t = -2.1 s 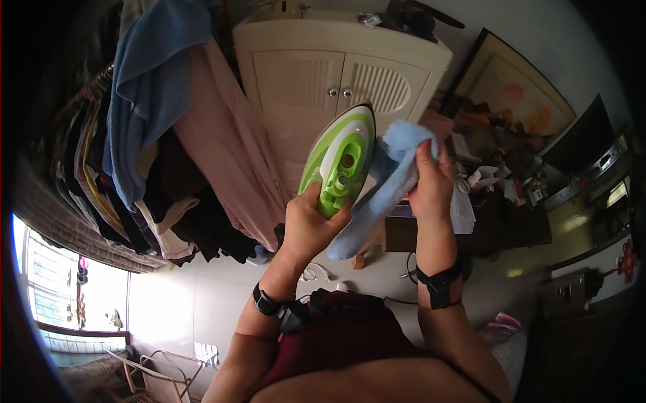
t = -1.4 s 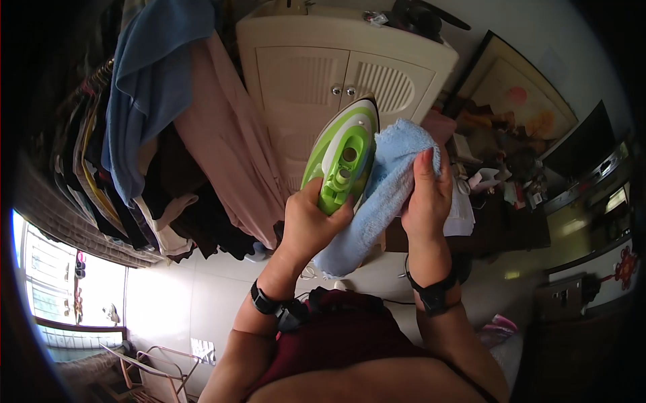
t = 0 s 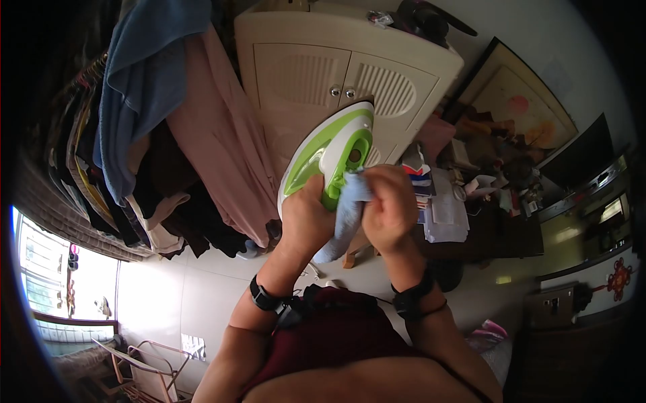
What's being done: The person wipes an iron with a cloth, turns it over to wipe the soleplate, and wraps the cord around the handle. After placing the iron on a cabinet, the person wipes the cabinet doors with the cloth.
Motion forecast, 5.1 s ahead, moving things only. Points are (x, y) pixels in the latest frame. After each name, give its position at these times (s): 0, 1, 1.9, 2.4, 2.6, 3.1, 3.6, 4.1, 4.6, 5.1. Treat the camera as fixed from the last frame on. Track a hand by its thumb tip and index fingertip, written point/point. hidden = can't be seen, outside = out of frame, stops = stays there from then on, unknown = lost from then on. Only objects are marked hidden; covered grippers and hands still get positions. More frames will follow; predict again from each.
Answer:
green and white iron: (327, 160) (343, 154) (343, 155) (334, 156) (342, 159) (356, 169) (367, 169) (374, 153) (379, 170) (328, 157)
light blue cloth: (348, 212) (365, 212) (356, 225) (361, 217) (374, 211) (412, 148) (415, 145) (342, 258) (326, 260) (306, 255)
left hand: (346, 194)/(324, 191) (352, 201)/(336, 191) (355, 207)/(338, 194) (345, 203)/(333, 190) (352, 202)/(336, 194) (364, 209)/(347, 201) (376, 219)/(362, 207) (374, 201)/(366, 188) (346, 190)/(352, 185) (309, 178)/(314, 179)
right hand: (363, 185)/(365, 176) (380, 184)/(373, 177) (349, 184)/(385, 168) (365, 158)/(375, 148) (416, 156)/(388, 153) (433, 110)/(435, 89) (414, 163)/(426, 125) (390, 195)/(364, 175) (379, 179)/(349, 161) (340, 192)/(313, 184)

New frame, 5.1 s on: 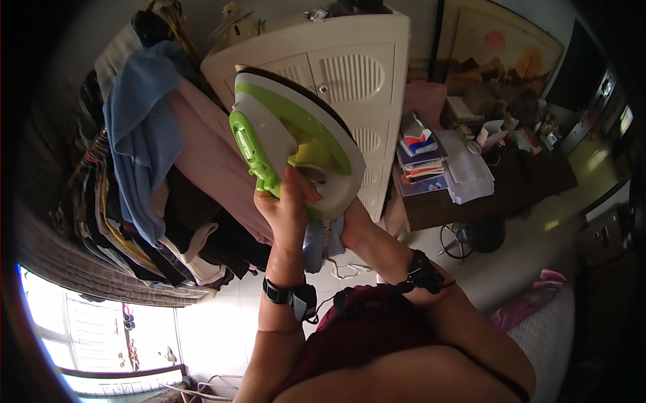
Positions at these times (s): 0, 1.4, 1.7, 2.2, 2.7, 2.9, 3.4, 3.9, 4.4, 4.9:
green and white iron: (298, 146) (283, 168) (303, 159) (314, 140) (329, 138) (335, 142) (335, 150) (336, 143) stops
light blue cloth: (321, 242) (308, 178) (322, 166) (331, 130) (359, 143) (367, 156) (362, 162) (368, 172) stops
left hand: (286, 168)/(294, 168) (251, 171)/(289, 185) (275, 156)/(307, 170) (307, 145)/(327, 162) (305, 147)/(339, 151) (314, 150)/(348, 155) (312, 150)/(344, 158) (316, 151)/(346, 161) stops
right hand: (334, 176)/(310, 177) (299, 142)/(302, 133) (297, 146)/(292, 131) (310, 92)/(311, 84) (345, 107)/(344, 108) (334, 125)/(341, 110) (340, 129)/(340, 122) (344, 148)/(346, 141) (346, 145)/(347, 141) (347, 150)/(347, 143)

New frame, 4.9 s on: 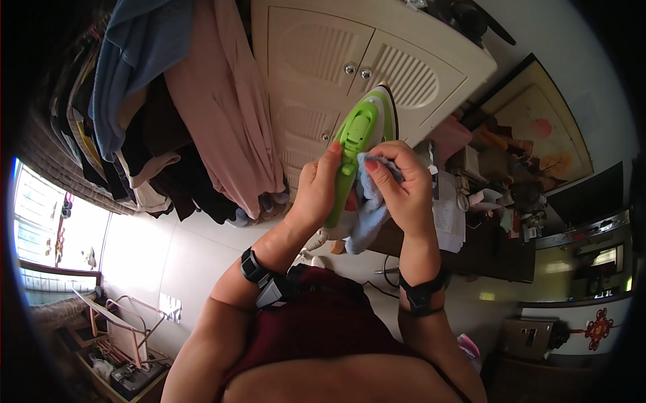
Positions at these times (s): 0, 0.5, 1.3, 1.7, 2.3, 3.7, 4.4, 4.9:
green and white iron: (355, 147) (360, 148) (355, 153) (358, 154) (349, 158) (336, 140) (335, 132) (337, 129)
light blue cloth: (370, 201) (370, 215) (360, 238) (351, 181) (357, 238) (351, 212) (356, 201) (381, 186)
left hand: (330, 143)/(354, 172) (338, 148)/(358, 177) (312, 140)/(363, 163) (315, 154)/(365, 158) (300, 160)/(359, 170) (280, 145)/(346, 150) (351, 171)/(357, 157) (351, 166)/(354, 157)
right hand: (367, 165)/(371, 157) (367, 150)/(376, 143) (363, 185)/(363, 171) (356, 193)/(352, 178) (363, 185)/(376, 181) (363, 180)/(359, 177) (346, 174)/(345, 144) (405, 155)/(404, 145)

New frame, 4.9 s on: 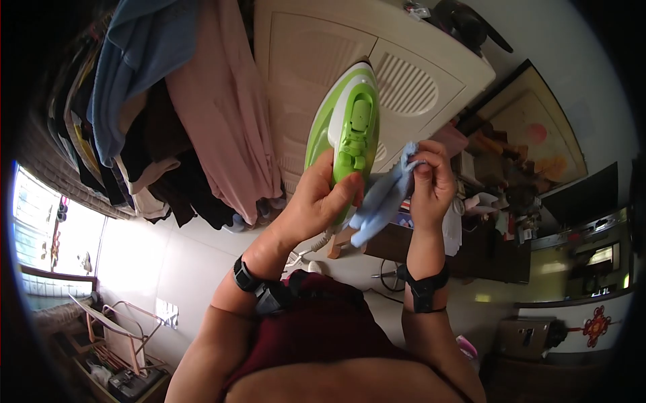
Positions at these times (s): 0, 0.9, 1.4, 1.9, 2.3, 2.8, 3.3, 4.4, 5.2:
green and white iron: (344, 139) (343, 141) (348, 149) (330, 146) (341, 155) (344, 146) (325, 157) (373, 191) (369, 177)
light blue cloth: (387, 194) (357, 254) (353, 264) (336, 271) (354, 266) (335, 286) (374, 224) (420, 204) (464, 217)
left hand: (358, 176)/(360, 167) (374, 187)/(367, 170) (374, 190)/(366, 193) (364, 197)/(351, 200) (269, 154)/(264, 146) (367, 223)/(358, 179) (306, 175)/(311, 152) (357, 233)/(354, 197) (364, 239)/(367, 200)
right hand: (410, 165)/(408, 155) (365, 214)/(386, 163) (355, 205)/(383, 161) (344, 204)/(366, 167) (361, 191)/(390, 149) (347, 196)/(388, 153) (400, 207)/(423, 170) (448, 92)/(466, 91) (511, 177)/(511, 162)

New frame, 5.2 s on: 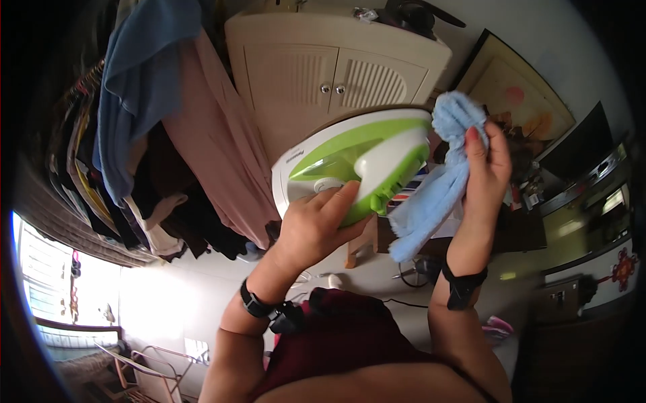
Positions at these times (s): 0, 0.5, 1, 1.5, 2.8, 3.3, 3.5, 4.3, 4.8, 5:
green and white iron: (351, 164) (343, 179) (343, 178) (344, 176) (344, 185) (349, 185) (346, 187) (349, 183) (354, 187) (357, 187)
light blue cloth: (442, 176) (412, 216) (413, 217) (405, 197) (392, 206) (391, 184) (403, 211) (396, 199) (431, 164) (423, 169)
left hand: (360, 221)/(354, 183) (355, 233)/(358, 212) (353, 226)/(360, 205) (347, 219)/(353, 191) (351, 232)/(353, 200) (351, 234)/(353, 201) (351, 241)/(354, 207) (354, 240)/(355, 206) (355, 238)/(358, 204) (358, 238)/(362, 204)
right hand: (472, 129)/(470, 117) (368, 225)/(372, 185) (370, 202)/(384, 188) (390, 178)/(402, 171) (393, 216)/(382, 177) (400, 213)/(391, 171) (411, 216)/(403, 189) (399, 231)/(391, 207) (434, 150)/(420, 142) (421, 138)/(400, 110)

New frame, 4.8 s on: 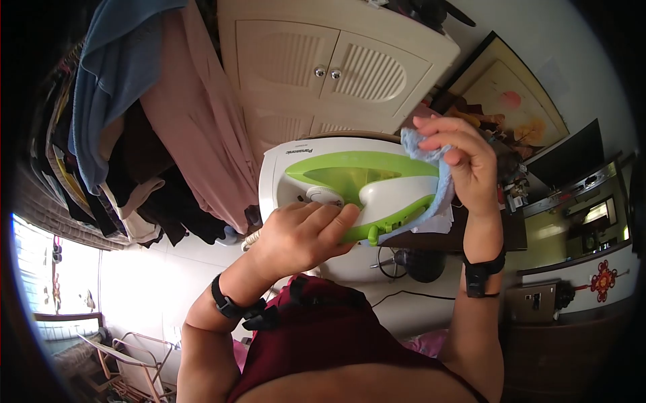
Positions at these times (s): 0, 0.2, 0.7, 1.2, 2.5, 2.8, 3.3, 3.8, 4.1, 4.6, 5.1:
green and white iron: (348, 186) (351, 187) (336, 181) (341, 192) (340, 187) (349, 177) (368, 129) (323, 122) (338, 116) (320, 117) (324, 115)
light blue cloth: (439, 171) (434, 180) (401, 167) (412, 211) (420, 204) (413, 200) (371, 199) (361, 183) (346, 191) (353, 190) (345, 184)
left hand: (346, 241)/(353, 207) (348, 241)/(357, 207) (345, 233)/(352, 201) (355, 240)/(369, 216) (349, 231)/(359, 205) (350, 223)/(355, 183) (358, 148)/(348, 138) (269, 107)/(288, 119) (277, 114)/(297, 121) (267, 112)/(287, 129) (260, 115)/(286, 127)
right hand: (446, 158)/(428, 145) (438, 146)/(413, 109) (403, 192)/(370, 140) (318, 189)/(295, 155) (351, 176)/(338, 150) (417, 161)/(395, 140) (383, 162)/(410, 111) (345, 198)/(376, 163) (399, 149)/(376, 129) (394, 150)/(354, 132) (388, 145)/(359, 132)

